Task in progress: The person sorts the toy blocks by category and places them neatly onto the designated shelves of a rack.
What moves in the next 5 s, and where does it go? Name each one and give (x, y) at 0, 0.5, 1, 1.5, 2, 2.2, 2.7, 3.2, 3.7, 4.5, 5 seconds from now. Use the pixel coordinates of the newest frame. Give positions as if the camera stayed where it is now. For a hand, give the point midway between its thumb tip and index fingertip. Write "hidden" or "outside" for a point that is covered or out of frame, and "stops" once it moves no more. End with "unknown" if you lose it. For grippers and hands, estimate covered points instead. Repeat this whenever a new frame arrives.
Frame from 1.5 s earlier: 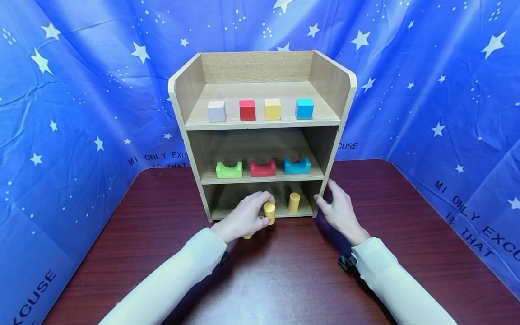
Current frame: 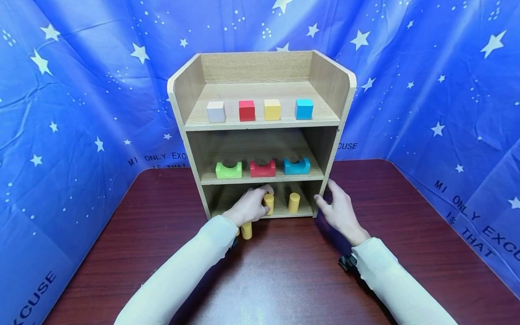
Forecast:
left hand: (275, 202) (274, 201) (272, 202) (268, 205) (263, 210) (261, 211) (255, 217) (248, 221) (242, 224) (238, 223) (237, 226)

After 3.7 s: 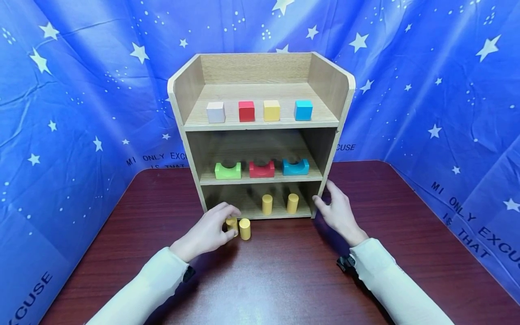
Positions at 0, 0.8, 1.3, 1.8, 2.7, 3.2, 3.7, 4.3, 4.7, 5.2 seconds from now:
yellow cylinder block: (232, 226) (233, 227) (232, 228) (232, 227) (232, 222) (235, 212) (241, 206) stops
left hand: (241, 224) (237, 223) (236, 227) (235, 227) (236, 222) (239, 211) (246, 205) stops

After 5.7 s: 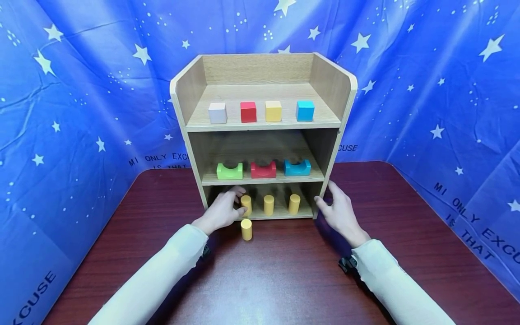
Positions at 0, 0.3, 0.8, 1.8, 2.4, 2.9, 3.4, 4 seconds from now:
left hand: (249, 201) (247, 203) (244, 207) (243, 222) (250, 230) stops

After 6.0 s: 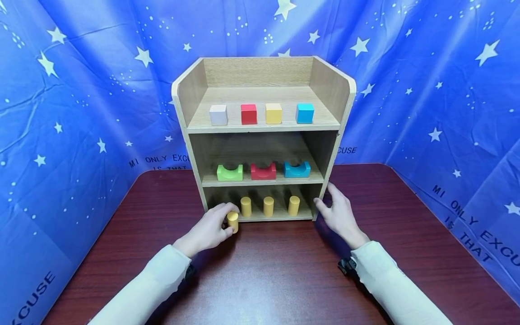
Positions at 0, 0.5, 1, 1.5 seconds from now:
yellow cylinder block: (232, 222) (229, 213) (230, 208) (232, 207)
left hand: (239, 222) (234, 213) (234, 207) (234, 204)

